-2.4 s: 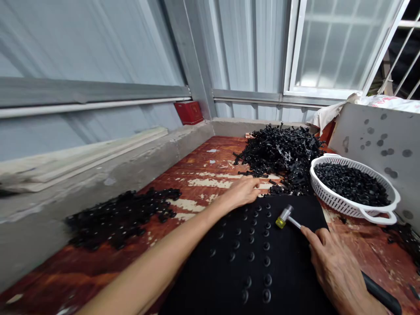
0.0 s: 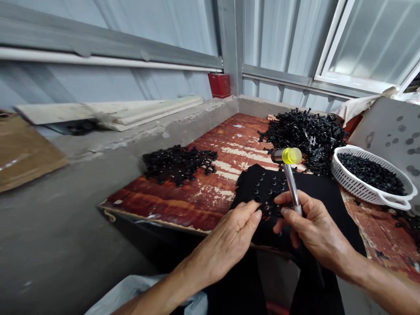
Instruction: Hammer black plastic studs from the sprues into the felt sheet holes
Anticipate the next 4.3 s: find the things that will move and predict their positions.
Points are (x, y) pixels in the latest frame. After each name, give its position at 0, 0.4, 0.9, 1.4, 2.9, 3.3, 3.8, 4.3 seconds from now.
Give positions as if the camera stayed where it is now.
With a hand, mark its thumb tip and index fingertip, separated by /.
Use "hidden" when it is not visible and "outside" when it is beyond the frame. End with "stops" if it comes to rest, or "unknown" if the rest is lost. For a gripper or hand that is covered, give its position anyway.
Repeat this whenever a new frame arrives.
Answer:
small hammer with yellow tip: (295, 199) (276, 213) (281, 211) (313, 220) (271, 198) (275, 193) (275, 196) (289, 196)
black plastic sprue: (266, 210) (250, 217) (239, 207) (236, 211) (235, 218) (235, 217) (235, 220) (236, 211)
left hand: (265, 210)/(268, 212) (250, 224)/(263, 225) (245, 194)/(237, 210) (253, 197)/(240, 207) (246, 198)/(237, 210) (245, 198)/(238, 209) (246, 199)/(238, 211) (243, 198)/(235, 208)
right hand: (278, 208)/(274, 204) (258, 226)/(260, 223) (265, 220)/(268, 219) (312, 228)/(305, 225) (291, 218)/(271, 196) (290, 218)/(270, 191) (289, 219)/(271, 192) (290, 205)/(282, 193)

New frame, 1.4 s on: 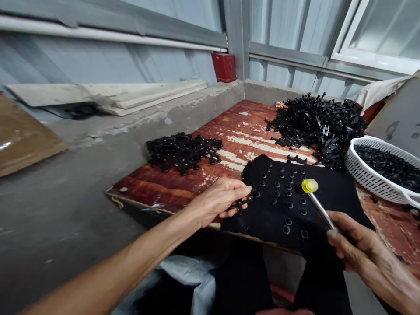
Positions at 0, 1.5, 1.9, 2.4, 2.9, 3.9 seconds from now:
small hammer with yellow tip: (326, 219) (280, 193) (284, 187) (284, 190) (301, 192) (305, 195)
black plastic sprue: (241, 205) (240, 212) (240, 211) (240, 213) (241, 204) (257, 184)
left hand: (260, 190)/(246, 201) (252, 190)/(242, 204) (251, 190)/(243, 202) (252, 192)/(243, 204) (249, 191)/(240, 201) (256, 178)/(247, 188)
right hand: (326, 229)/(317, 223) (302, 216)/(280, 191) (301, 216)/(280, 185) (300, 217)/(280, 186) (301, 201)/(292, 187) (310, 205)/(297, 193)

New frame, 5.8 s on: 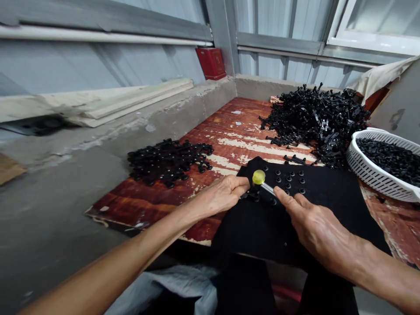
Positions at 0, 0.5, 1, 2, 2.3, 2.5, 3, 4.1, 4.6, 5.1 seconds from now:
small hammer with yellow tip: (274, 192) (275, 192) (276, 191) (302, 202) (289, 212) (288, 209) (290, 200) (334, 233) (320, 232) (311, 219)
black plastic sprue: (251, 194) (253, 194) (255, 194) (258, 254) (257, 251) (253, 248) (243, 252) (242, 233) stops
left hand: (247, 189)/(239, 198) (247, 190)/(240, 200) (250, 187)/(246, 189) (252, 236)/(245, 241) (259, 225)/(252, 211) (258, 224)/(259, 223) (273, 238)/(262, 228) (259, 211)/(256, 222) (258, 212)/(255, 218) (260, 212)/(256, 223)
right hand: (299, 214)/(275, 186) (300, 218)/(275, 187) (302, 218)/(276, 187) (289, 219)/(290, 217) (273, 228)/(280, 229) (272, 223)/(278, 220) (278, 212)/(282, 215) (330, 248)/(325, 246) (327, 252)/(312, 225) (325, 244)/(305, 211)

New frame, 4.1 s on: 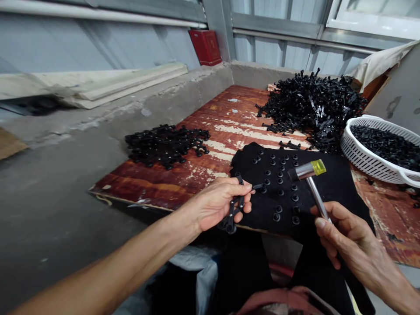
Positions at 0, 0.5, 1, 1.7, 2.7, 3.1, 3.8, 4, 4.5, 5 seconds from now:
small hammer with yellow tip: (320, 206) (307, 204) (298, 191) (285, 193) (318, 197) (317, 196) (317, 196) (314, 197) (298, 184) (290, 185)
black plastic sprue: (236, 206) (236, 206) (236, 207) (236, 205) (260, 200) stops
left hand: (252, 189)/(249, 196) (252, 189)/(248, 193) (253, 190)/(249, 197) (257, 189)/(249, 196) (261, 182)/(253, 191) (264, 179)/(251, 191) (263, 180)/(252, 190) stops
right hand: (315, 216)/(312, 218) (312, 220)/(301, 199) (310, 212)/(292, 182) (308, 216)/(287, 188) (322, 209)/(314, 190) (321, 208)/(313, 189) (323, 210)/(314, 190) (319, 209)/(308, 189) (311, 205)/(292, 179) (309, 204)/(288, 179)

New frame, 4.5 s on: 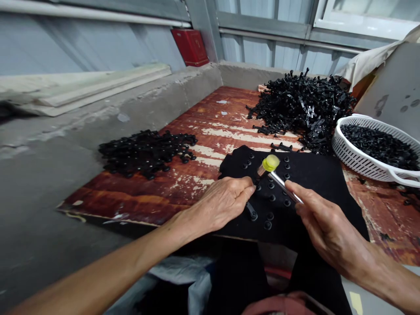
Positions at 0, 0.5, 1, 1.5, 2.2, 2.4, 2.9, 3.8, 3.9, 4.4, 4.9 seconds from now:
small hammer with yellow tip: (289, 190) (280, 191) (282, 191) (325, 187) (343, 184) (343, 184) (305, 169) (277, 177) (276, 177) (312, 187) (311, 187)
black plastic sprue: (251, 208) (250, 209) (251, 209) (207, 162) hidden hidden hidden hidden hidden hidden hidden
black plastic sprue: (281, 147) (281, 147) (281, 147) (281, 147) (282, 134) (276, 134) (281, 184) (248, 194) (248, 195) (227, 169) (231, 167)
left hand: (251, 187)/(244, 200) (251, 188)/(242, 202) (251, 188)/(243, 202) (204, 151)/(205, 151) (280, 140)/(282, 141) (278, 133)/(276, 136) (287, 200)/(279, 195) (268, 199)/(254, 194) (264, 198)/(251, 192) (237, 169)/(221, 168) (238, 167)/(225, 166)
right hand: (302, 211)/(282, 185) (301, 210)/(279, 184) (299, 207)/(280, 185) (322, 190)/(313, 180) (341, 185)/(330, 182) (337, 186)/(330, 188) (289, 180)/(291, 183) (265, 186)/(272, 195) (267, 186)/(272, 195) (305, 193)/(302, 194) (305, 194)/(300, 195)

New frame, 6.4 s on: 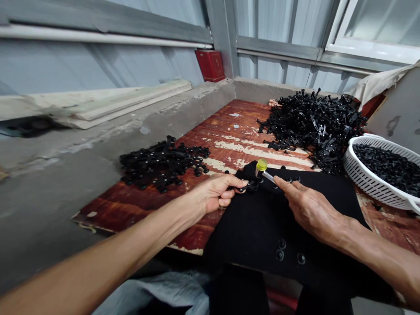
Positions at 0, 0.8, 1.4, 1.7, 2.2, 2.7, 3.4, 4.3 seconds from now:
small hammer with yellow tip: (276, 181) (276, 183) (305, 185) (291, 182) (287, 183) (294, 187) (300, 195) (303, 197)
black plastic sprue: (244, 185) (244, 186) (229, 183) (246, 190) (238, 194) (241, 195) (244, 194) (241, 187)
left hand: (250, 185)/(240, 185) (249, 186)/(238, 185) (242, 181)/(238, 180) (254, 191)/(244, 192) (243, 193)/(247, 193) (243, 192)/(248, 197) (248, 192)/(250, 197) (250, 183)/(249, 171)
right hand: (288, 203)/(273, 178) (294, 202)/(275, 181) (311, 196)/(297, 176) (299, 193)/(285, 176) (292, 189)/(278, 179) (298, 194)/(283, 181) (305, 203)/(291, 189) (293, 203)/(293, 204)

